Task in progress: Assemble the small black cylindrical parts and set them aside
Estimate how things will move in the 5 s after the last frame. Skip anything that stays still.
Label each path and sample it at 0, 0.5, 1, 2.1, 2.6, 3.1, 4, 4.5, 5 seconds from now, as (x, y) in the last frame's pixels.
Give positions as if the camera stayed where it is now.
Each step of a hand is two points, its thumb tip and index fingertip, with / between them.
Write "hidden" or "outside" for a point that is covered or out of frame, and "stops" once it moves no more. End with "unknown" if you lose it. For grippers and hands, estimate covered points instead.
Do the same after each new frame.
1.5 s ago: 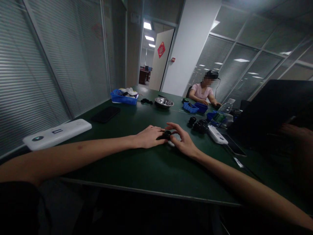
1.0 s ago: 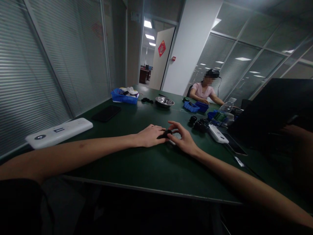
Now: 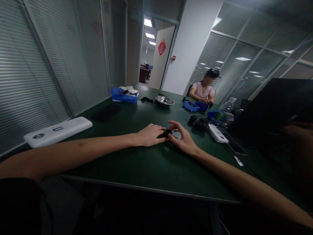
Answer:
small black cylindrical part: (167, 133) (167, 133) (167, 132) (170, 132) (167, 132) (167, 132) (161, 129) (147, 115) (138, 107)
right hand: (169, 135)/(168, 122) (170, 136)/(168, 122) (170, 133)/(169, 124) (173, 135)/(169, 127) (172, 136)/(168, 125) (171, 135)/(166, 128) (168, 135)/(160, 125) (177, 127)/(176, 113) (198, 124)/(201, 125)

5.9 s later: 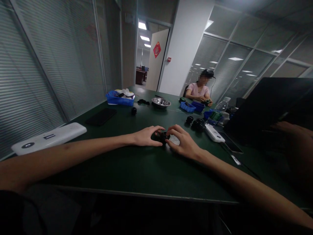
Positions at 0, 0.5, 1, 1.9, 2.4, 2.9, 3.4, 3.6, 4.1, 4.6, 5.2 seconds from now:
left hand: (161, 145)/(165, 131) (164, 150)/(169, 132) (164, 149)/(168, 130) (164, 149)/(169, 137) (163, 149)/(169, 132) stops
right hand: (167, 141)/(166, 137) (164, 144)/(162, 133) (162, 141)/(163, 128) (164, 142)/(161, 130) (163, 141)/(162, 129) (165, 142)/(161, 132) (164, 142)/(162, 129) stops

